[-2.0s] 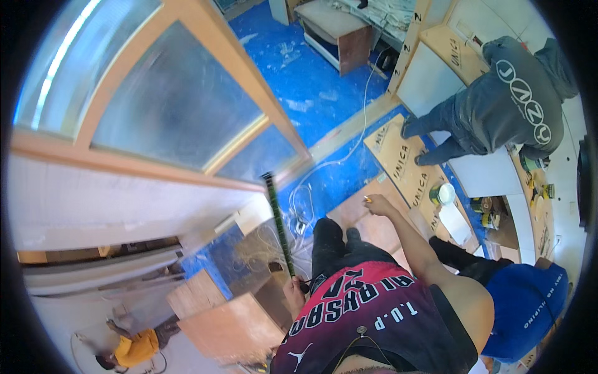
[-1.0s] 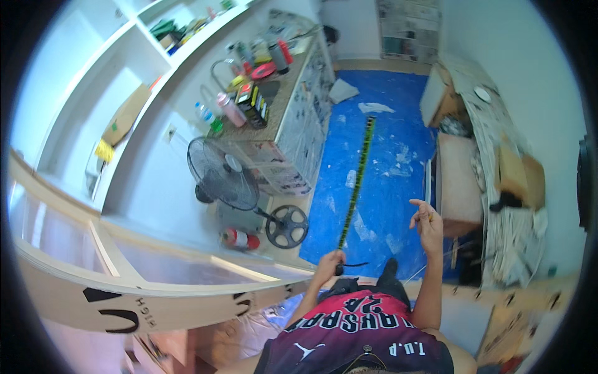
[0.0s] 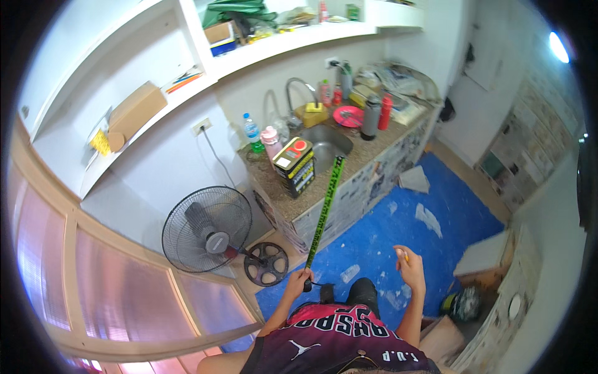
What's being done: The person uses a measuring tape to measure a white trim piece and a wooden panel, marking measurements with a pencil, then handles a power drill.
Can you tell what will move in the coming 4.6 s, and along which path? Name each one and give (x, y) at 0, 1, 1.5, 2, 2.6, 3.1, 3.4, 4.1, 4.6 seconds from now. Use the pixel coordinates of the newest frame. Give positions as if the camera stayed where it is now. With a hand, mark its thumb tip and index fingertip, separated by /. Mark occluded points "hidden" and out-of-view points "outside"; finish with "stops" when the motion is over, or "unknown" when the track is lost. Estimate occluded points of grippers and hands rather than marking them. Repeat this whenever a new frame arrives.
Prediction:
black tape measure with green blade: (307, 284) (348, 264) (340, 257) (344, 249) (265, 166) (256, 144) stops
short yellow pencil: (406, 255) (377, 142) (379, 147) (381, 152) (285, 22) (220, 26) (217, 30) stops
left hand: (308, 268)/(311, 279) (330, 262)/(342, 261) (322, 253)/(335, 254) (325, 244)/(338, 246) (248, 150)/(263, 162) (239, 143)/(253, 154) stops
right hand: (398, 251)/(396, 250) (370, 144)/(364, 147) (373, 148)/(368, 149) (376, 153)/(372, 156) (271, 18)/(263, 8) (208, 36)/(202, 31) (203, 39)/(198, 36) stops

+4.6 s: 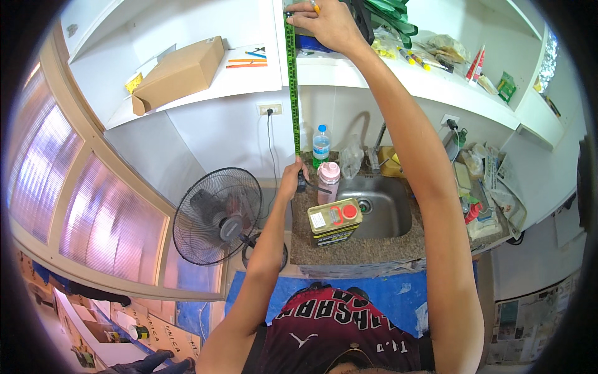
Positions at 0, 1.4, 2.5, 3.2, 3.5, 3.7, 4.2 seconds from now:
black tape measure with green blade: (301, 181) (302, 178) (286, 186) (290, 207) (345, 249) (395, 272) (424, 288)
short yellow pencil: (316, 8) (317, 7) (370, 73) (507, 242) (515, 264) (513, 254) hidden
left hand: (297, 156)/(304, 175) (299, 153)/(305, 170) (281, 164)/(287, 177) (269, 175)/(283, 196) (320, 230)/(334, 243) (387, 263)/(386, 270) (416, 293)/(418, 287)
right hand: (291, 19)/(288, 13) (299, 18)/(300, 18) (371, 77)/(365, 61) (498, 264)/(495, 257) (513, 253)/(508, 251) (512, 244)/(507, 243) (510, 240)/(504, 237)

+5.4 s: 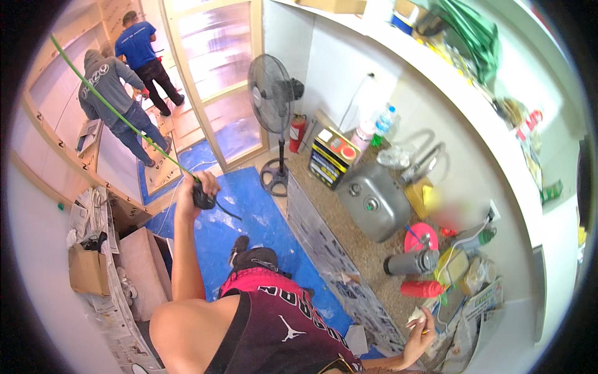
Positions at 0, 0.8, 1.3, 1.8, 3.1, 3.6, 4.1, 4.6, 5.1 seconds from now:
black tape measure with green blade: (203, 195) (158, 182) (181, 170) (210, 172) (210, 159) (228, 150) (344, 93) (371, 71) (368, 61)
short yellow pencil: (425, 332) (230, 165) (248, 193) (375, 30) hidden hidden hidden hidden (451, 116)
silver-white metal trim piece: hidden hidden hidden hidden hidden (410, 9) (434, 79) (418, 68) (416, 62)
left hand: (183, 170)/(204, 193) (157, 170)/(160, 181) (185, 152)/(187, 169) (213, 153)/(217, 175) (211, 143)/(218, 162) (227, 132)/(239, 155) (342, 62)/(367, 68) (363, 37)/(383, 49) (361, 24)/(382, 48)
right hand: (423, 314)/(423, 307) (221, 164)/(227, 164) (243, 191)/(250, 185) (354, 20)/(383, 21) outside (460, 69)/(473, 42) (468, 144)/(480, 123) (462, 125)/(470, 102) (456, 115)/(456, 87)

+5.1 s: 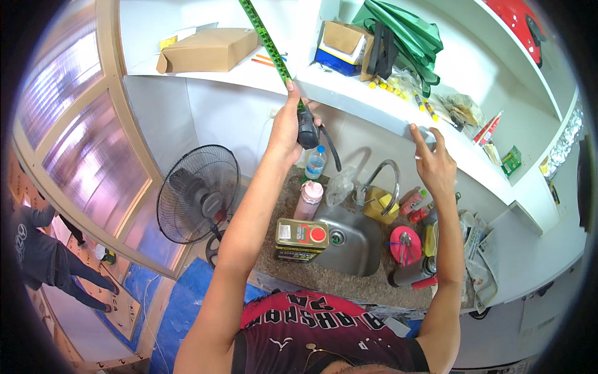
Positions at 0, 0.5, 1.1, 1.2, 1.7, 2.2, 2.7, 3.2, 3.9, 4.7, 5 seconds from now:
black tape measure with green blade: (306, 130) (307, 131) (306, 130) (305, 132) (302, 133) (302, 132) (300, 131) (299, 130) (298, 150) (306, 221) (314, 233)
short yellow pencil: (420, 158) (387, 144) (383, 141) (381, 143) (380, 145) (380, 144) (381, 144) (384, 145) (384, 163) (399, 209) (391, 203)
silver-white metal trim piece: (368, 110) (365, 111) (363, 111) (363, 111) (365, 111) (362, 110) (361, 110) (359, 109) (362, 118) (373, 221) (362, 207)
left hand: (289, 82)/(310, 99) (287, 84)/(314, 100) (276, 88)/(307, 101) (274, 89)/(306, 101) (270, 90)/(304, 102) (269, 89)/(304, 102) (265, 89)/(307, 101) (265, 90)/(309, 100) (258, 108)/(308, 108) (298, 154)/(357, 202) (294, 168)/(366, 212)
right hand: (421, 150)/(421, 126) (401, 136)/(381, 108) (392, 129)/(369, 105) (390, 130)/(367, 107) (386, 126)/(366, 108) (383, 124)/(365, 108) (382, 124)/(364, 108) (383, 124)/(365, 108) (393, 131)/(375, 123) (389, 183)/(390, 175) (357, 194)/(362, 189)

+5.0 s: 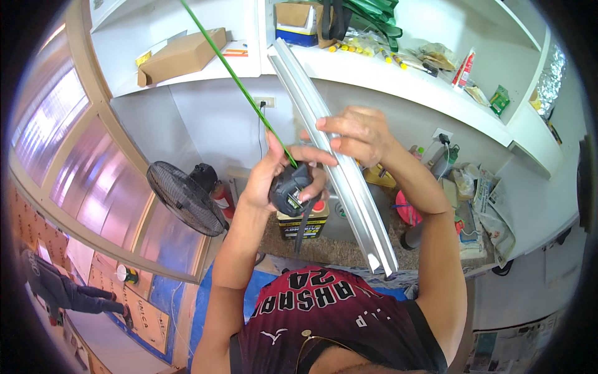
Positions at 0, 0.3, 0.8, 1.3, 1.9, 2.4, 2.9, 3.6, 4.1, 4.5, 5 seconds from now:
black tape measure with green blade: (292, 189) (303, 187) (303, 175) (315, 160) (312, 135) (310, 136) (180, 132) (272, 175) (264, 177) (270, 181) (272, 183)
short yellow pencil: (366, 150) (355, 145) (336, 137) (364, 141) (340, 117) (363, 98) (368, 99) (363, 101) (356, 99) (351, 99) (351, 100)
silver-white metal trim piece: (335, 157) (339, 144) (311, 135) (323, 128) (316, 107) (338, 65) (340, 78) (340, 79) (332, 77) stops
left hand: (260, 132)/(340, 161) (265, 129)/(345, 152) (242, 144)/(301, 138) (263, 141)/(320, 147) (288, 112)/(316, 120) (302, 100)/(315, 106) (182, 99)/(188, 121) (266, 148)/(276, 157) (256, 152)/(265, 162) (264, 157)/(272, 166) (266, 158)/(273, 167)
right hand: (330, 147)/(332, 140) (325, 134)/(337, 131) (312, 129)/(314, 148) (347, 130)/(331, 100) (338, 132)/(324, 86) (363, 97)/(354, 59) (371, 99)/(347, 66) (363, 95)/(342, 66) (356, 93)/(335, 63) (347, 91)/(333, 63) (346, 89)/(333, 63)

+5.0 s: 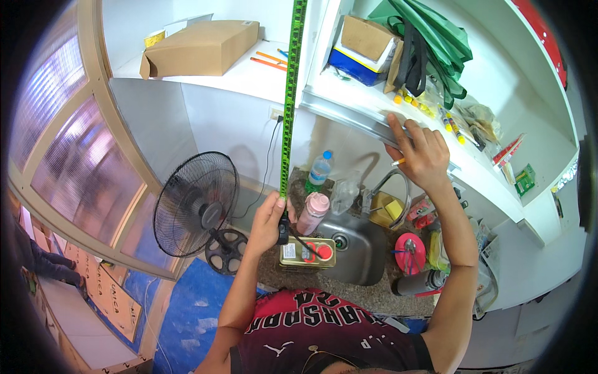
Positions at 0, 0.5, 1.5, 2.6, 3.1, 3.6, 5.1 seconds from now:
black tape measure with green blade: (283, 228) (277, 230) (280, 208) (279, 216) stops
silver-white metal trim piece: (380, 128) (381, 129) (390, 135) stops
left hand: (282, 198)/(287, 208) (276, 201)/(281, 210) (277, 180)/(280, 192) (279, 192)/(281, 202) (277, 189)/(280, 200) (282, 187)/(284, 198) (284, 188)/(286, 200)

